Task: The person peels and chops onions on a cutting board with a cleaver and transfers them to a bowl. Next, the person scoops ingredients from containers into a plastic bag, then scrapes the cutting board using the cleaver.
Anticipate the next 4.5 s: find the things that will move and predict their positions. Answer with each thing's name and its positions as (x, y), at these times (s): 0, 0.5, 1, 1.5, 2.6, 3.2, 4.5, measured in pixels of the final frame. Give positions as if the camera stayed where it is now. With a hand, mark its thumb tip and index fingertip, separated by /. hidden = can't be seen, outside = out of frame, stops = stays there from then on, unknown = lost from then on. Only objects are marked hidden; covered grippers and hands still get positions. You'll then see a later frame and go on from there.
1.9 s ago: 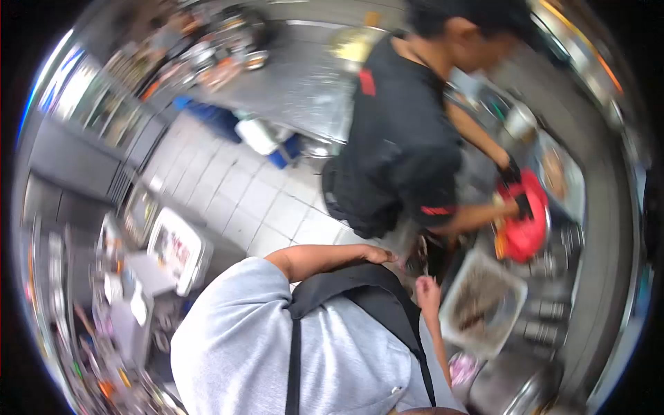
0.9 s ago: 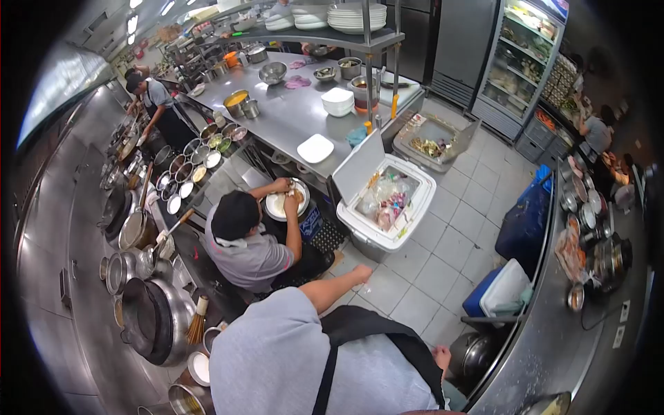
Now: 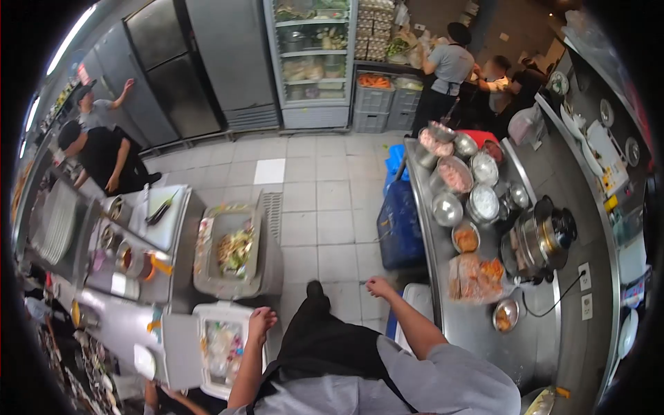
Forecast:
left hand: (267, 308)/(268, 308) (319, 129)/(318, 132) (296, 152)/(296, 157) (323, 118)/(321, 120) unknown
right hand: (366, 285)/(366, 287) (379, 186)/(379, 189) (364, 111)/(364, 113) (378, 66)/(377, 68) (429, 34)/(431, 34) (443, 40)/(447, 41) (455, 25)/(456, 24)

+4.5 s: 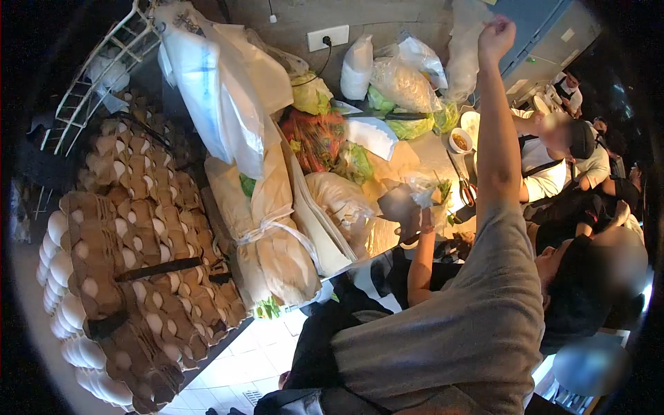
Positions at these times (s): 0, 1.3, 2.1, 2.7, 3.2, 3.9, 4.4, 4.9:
clear plastic bag: (472, 29) outside outside outside outside hidden outside hidden
right hand: (489, 25)/(489, 19) outside outside outside outside unknown

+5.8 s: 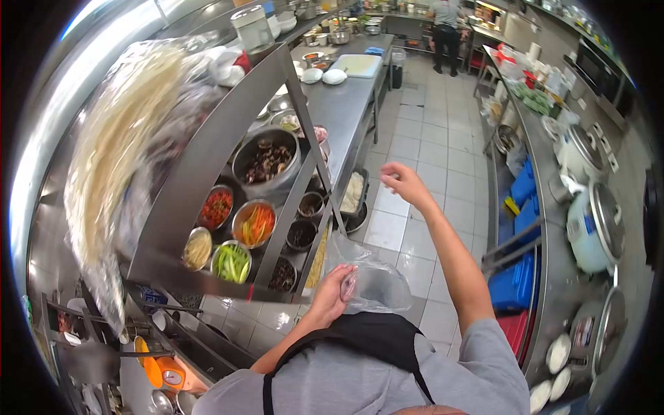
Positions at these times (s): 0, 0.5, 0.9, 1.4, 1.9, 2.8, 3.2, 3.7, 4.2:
clear plastic bag: (371, 280) (374, 160) (347, 127) (376, 125) (378, 132) (371, 108) (371, 107) (370, 110) (348, 140)
plastic spice jar: hidden hidden (238, 133) (220, 154) (232, 117) (352, 97) (353, 93) (349, 100) (332, 112)
yellow jar lid: hidden hidden (234, 129) (213, 154) (217, 112) (352, 101) (358, 100) (338, 118) (340, 115)
left hand: (349, 269)/(350, 268) (353, 163)/(360, 164) (344, 141)/(347, 140) (389, 126)/(391, 126) (383, 127)/(380, 135) (342, 109)/(345, 109) (340, 105)/(349, 103) (334, 111)/(341, 106) (354, 131)/(339, 130)
right hand: (382, 177)/(382, 171) (300, 93)/(294, 90) (255, 136)/(226, 128) (230, 153)/(201, 145) (232, 102)/(210, 109) (366, 95)/(343, 85) (371, 89)/(348, 83) (344, 115)/(328, 107) (331, 107)/(325, 105)

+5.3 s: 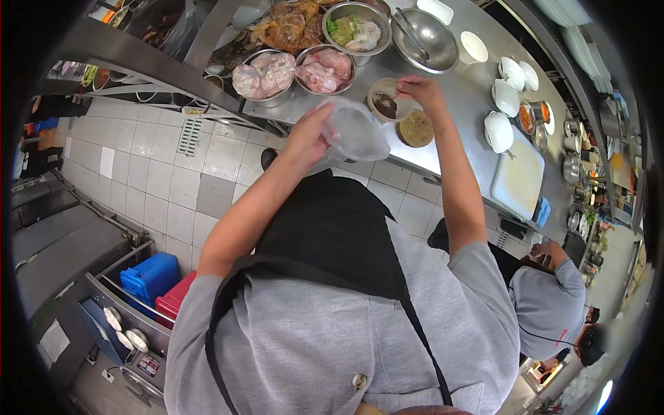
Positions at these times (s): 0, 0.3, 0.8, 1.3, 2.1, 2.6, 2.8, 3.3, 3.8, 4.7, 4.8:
clear plastic bag: (351, 133) (364, 131) (345, 146) (339, 143) (338, 143) (326, 151) (345, 166) (324, 169) (323, 170) (287, 191) (270, 193)
plastic spice jar: (389, 101) (389, 101) (389, 101) (389, 101) (389, 101) (389, 101) (389, 101) (389, 101) (389, 101) (234, 137) (226, 120)
yellow jar lid: (416, 129) (416, 129) (416, 129) (416, 129) (416, 129) (416, 129) (416, 129) (425, 119) (382, 100) (273, 89) (257, 72)
left hand: (328, 106)/(332, 104) (342, 94)/(349, 94) (313, 123)/(320, 123) (301, 121)/(309, 122) (321, 118)/(329, 119) (299, 128)/(303, 128) (331, 138)/(330, 141) (335, 134)/(331, 142) (329, 141)/(335, 142) (237, 152)/(220, 118) (234, 145)/(200, 114)
right hand: (399, 84)/(396, 83) (357, 119)/(353, 111) (335, 152)/(326, 149) (377, 101)/(377, 99) (348, 142)/(339, 132) (358, 152)/(349, 143) (355, 155)/(345, 143) (410, 123)/(438, 111) (372, 117)/(387, 83) (237, 138)/(237, 66) (214, 127)/(211, 49)

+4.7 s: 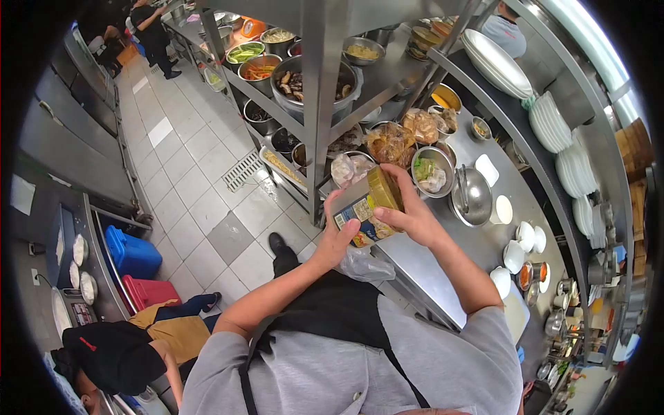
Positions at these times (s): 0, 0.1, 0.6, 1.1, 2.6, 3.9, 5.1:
clear plastic bag: (365, 265) (356, 259) (238, 206) (152, 160) (108, 64) (106, 48) (130, 24)
plastic spice jar: (359, 211) (365, 197) hidden hidden hidden hidden hidden
yellow jar lid: (385, 194) (381, 177) hidden hidden hidden hidden hidden
left hand: (354, 220)/(340, 189) (354, 215)/(332, 177) (242, 170)/(255, 174) (145, 134)/(153, 141) (106, 66)/(106, 63) (105, 45)/(106, 45) (130, 22)/(131, 22)
right hand: (375, 214)/(385, 168) (372, 199)/(384, 149) (390, 60)/(404, 44) (386, 197)/(392, 205) (107, 62)/(108, 61) (108, 48)/(107, 49) (133, 22)/(133, 22)

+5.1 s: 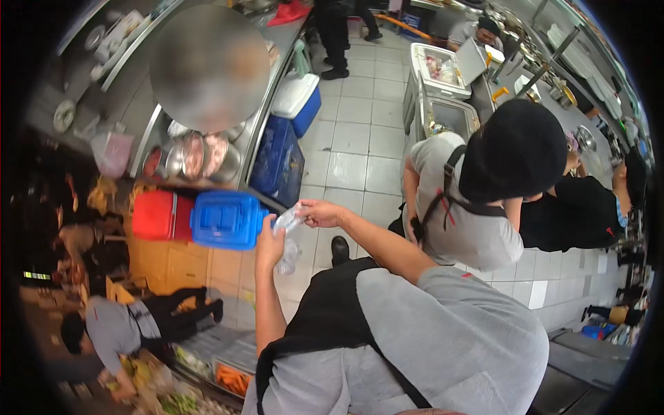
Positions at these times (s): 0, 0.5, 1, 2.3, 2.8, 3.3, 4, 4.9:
clear plastic bag: (287, 233) (287, 139) (338, 58) outside outside outside outside outside
left hand: (280, 227)/(277, 221) (288, 132)/(285, 131) (340, 52)/(338, 58) outside outside outside outside outside
right hand: (296, 212)/(296, 213) (304, 124)/(304, 128) (359, 51)/(355, 54) (416, 8)/(414, 9) outside outside outside outside

